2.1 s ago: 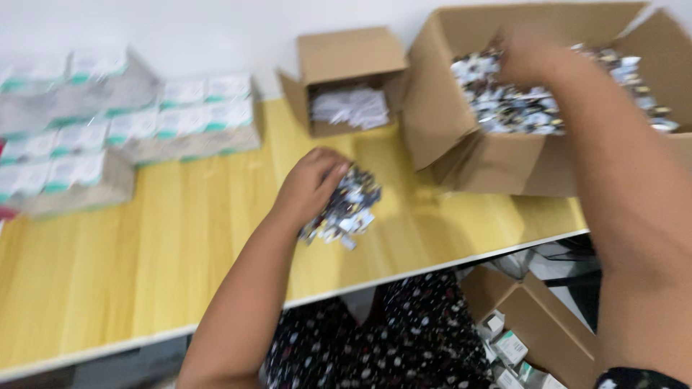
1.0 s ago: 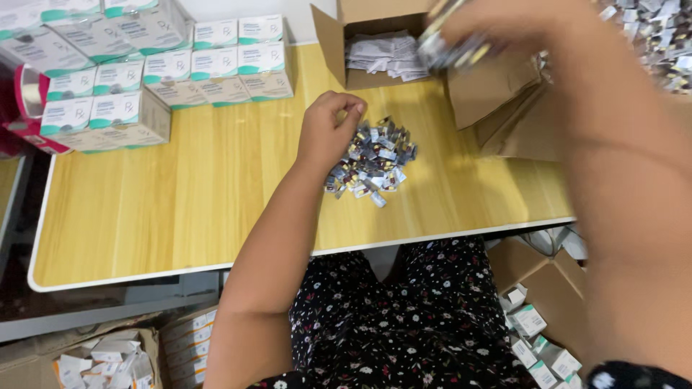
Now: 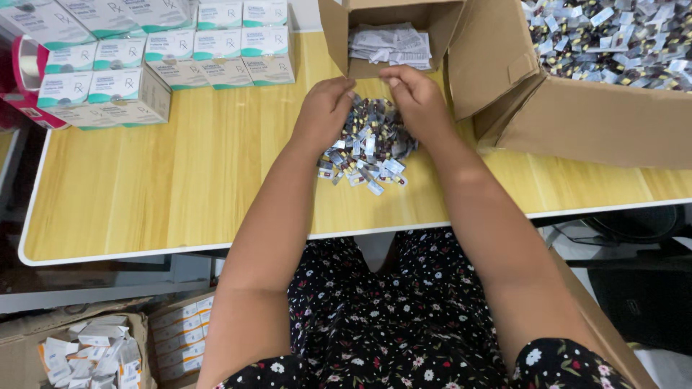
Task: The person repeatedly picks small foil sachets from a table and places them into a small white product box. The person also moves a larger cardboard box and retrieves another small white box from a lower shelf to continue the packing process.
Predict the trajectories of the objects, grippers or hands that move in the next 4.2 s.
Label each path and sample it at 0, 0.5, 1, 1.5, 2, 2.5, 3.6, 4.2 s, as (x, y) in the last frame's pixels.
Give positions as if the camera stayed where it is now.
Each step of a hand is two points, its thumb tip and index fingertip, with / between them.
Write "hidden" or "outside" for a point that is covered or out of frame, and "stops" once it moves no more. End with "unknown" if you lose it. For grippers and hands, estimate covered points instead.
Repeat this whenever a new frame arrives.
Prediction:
folded white paper leaflet: hidden hidden hidden (398, 71) (421, 160) stops
left hand: (351, 95)/(353, 85) (353, 89)/(360, 84) (345, 75)/(347, 70) (341, 71)/(341, 66) (232, 62)/(227, 39) (422, 142)/(421, 139) (405, 169)/(408, 163) (402, 160)/(406, 154)
right hand: (390, 85)/(382, 76) (374, 85)/(364, 74) (387, 43)/(380, 27) (406, 73)/(410, 54) (392, 103)/(397, 93) (485, 72)/(490, 74) (416, 143)/(438, 113) (400, 158)/(423, 128)

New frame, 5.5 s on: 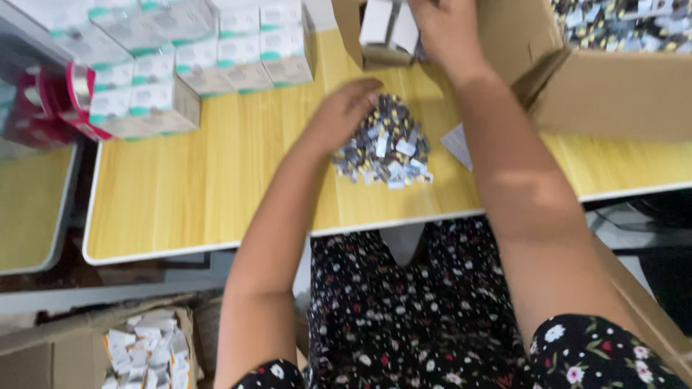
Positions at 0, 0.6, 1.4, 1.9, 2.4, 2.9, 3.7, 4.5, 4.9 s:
small white and teal product box: (389, 30) (404, 58) (379, 51) (368, 53) (371, 59) (362, 59) (373, 60) (380, 68) (387, 45)
folded white paper leaflet: (458, 145) (458, 145) (458, 145) (458, 145) (458, 145) (458, 145) (458, 145) (458, 145) (472, 136)
left hand: (377, 94)/(378, 79) (384, 85)/(383, 63) (372, 80)/(382, 31) (366, 76)/(325, 43) (370, 76)/(339, 37) (360, 87)/(332, 36) (370, 80)/(318, 33) (370, 91)/(335, 60) (368, 74)/(362, 60)
right hand: outside/(412, 2) (402, 20)/(408, 5) (395, 34)/(384, 31) (398, 23)/(397, 24) (404, 35)/(405, 43) (393, 40)/(387, 36) (418, 48)/(413, 34) (477, 113)/(472, 81) (501, 117)/(499, 113)

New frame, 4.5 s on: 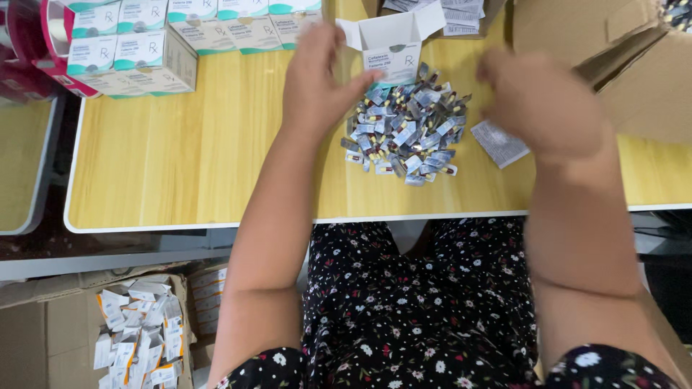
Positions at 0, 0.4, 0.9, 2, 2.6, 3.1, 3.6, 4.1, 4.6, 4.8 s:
small white and teal product box: (390, 54) (399, 30) (372, 38) (355, 31) (363, 35) stops
folded white paper leaflet: (500, 143) (488, 136) outside (324, 37) (334, 40) hidden hidden hidden hidden hidden
left hand: (378, 78)/(344, 41) (377, 59)/(372, 44) (368, 61)/(351, 45) (364, 53)/(351, 50) (367, 61)/(354, 50) (363, 55)/(318, 16) (360, 111)/(359, 91) (366, 85)/(364, 80) (343, 39)/(343, 29) (360, 90)/(355, 69)
right hand: (487, 110)/(485, 76) (511, 116)/(509, 112) outside (363, 41)/(361, 38) (375, 41)/(382, 38) outside (413, 104)/(400, 84) (405, 104)/(394, 94) (382, 9)/(397, 9) (392, 51)/(386, 47)

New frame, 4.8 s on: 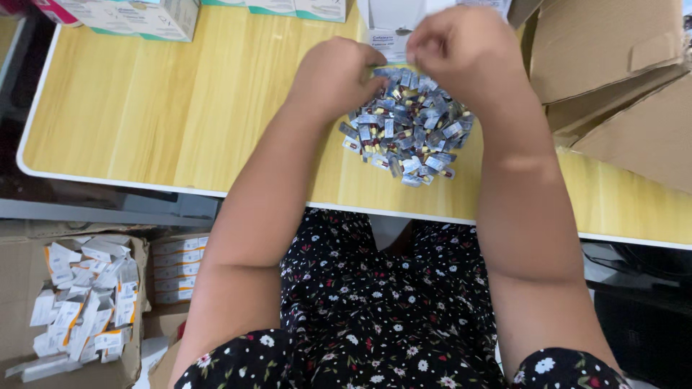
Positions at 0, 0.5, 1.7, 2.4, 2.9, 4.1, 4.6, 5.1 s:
left hand: (383, 86)/(382, 63) (386, 76)/(387, 67) (387, 103)/(383, 92) (399, 60)/(400, 45) (391, 104)/(400, 97) (412, 4)/outside (368, 99)/(372, 84) (376, 107)/(379, 103)
right hand: (424, 52)/(419, 47) (419, 86)/(412, 75) (415, 89)/(409, 82) (426, 85)/(419, 68) (432, 59)/(427, 54) (421, 63)/(424, 51) (406, 87)/(415, 81) (421, 87)/(416, 71)

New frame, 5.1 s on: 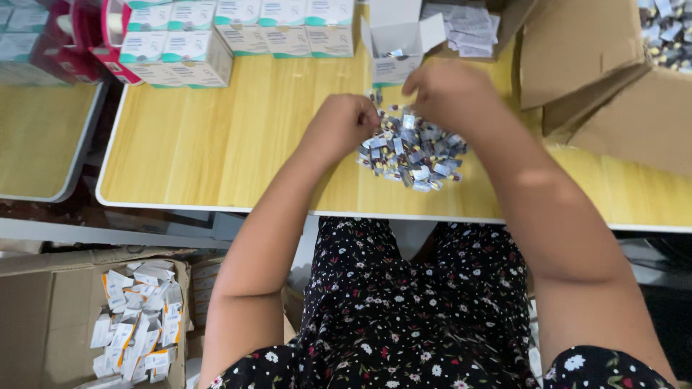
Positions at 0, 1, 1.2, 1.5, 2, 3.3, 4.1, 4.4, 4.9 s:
left hand: (374, 128)/(376, 124) (369, 109)/(374, 102) (367, 115)/(363, 110) (391, 54)/(388, 42) (379, 103)/(391, 94) (377, 134)/(382, 126) (368, 29)/outside (377, 136)/(377, 111) (389, 149)/(391, 135)
right hand: (414, 106)/(408, 91) (407, 106)/(401, 97) (403, 122)/(400, 120) (404, 127)/(395, 105) (418, 118)/(409, 91) (411, 37)/(415, 30) (428, 78)/(420, 70) (416, 154)/(404, 131) (419, 57)/(423, 46)

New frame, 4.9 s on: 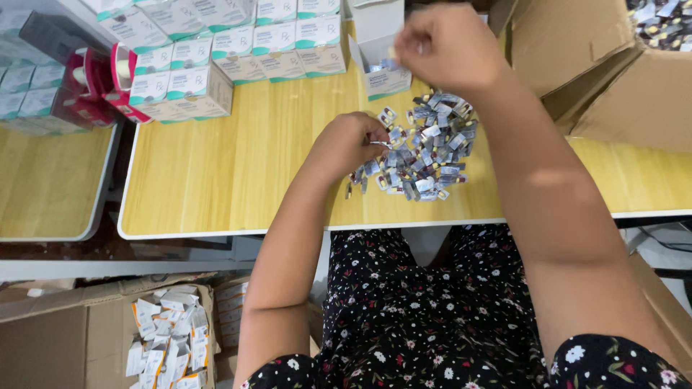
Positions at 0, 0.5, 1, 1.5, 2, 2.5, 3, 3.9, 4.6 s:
small foil sachet: (379, 144) (369, 48) hidden hidden hidden hidden hidden hidden hidden
small foil sachet: hidden hidden (409, 104) (406, 29) hidden hidden hidden hidden hidden
left hand: (384, 153)/(385, 140) (375, 59)/(372, 43) (377, 112)/(375, 96) (390, 122)/(388, 115) (387, 111)/(391, 105) (383, 85)/(377, 68) (398, 135)/(400, 117) (387, 131)/(387, 108) (389, 122)/(393, 120)
right hand: (403, 62)/(406, 52) (432, 86)/(433, 73) (411, 120)/(405, 103) (410, 44)/(410, 26) (424, 77)/(421, 42) (411, 134)/(410, 117) (403, 52)/(412, 10) (412, 128)/(406, 120) (404, 73)/(403, 52)

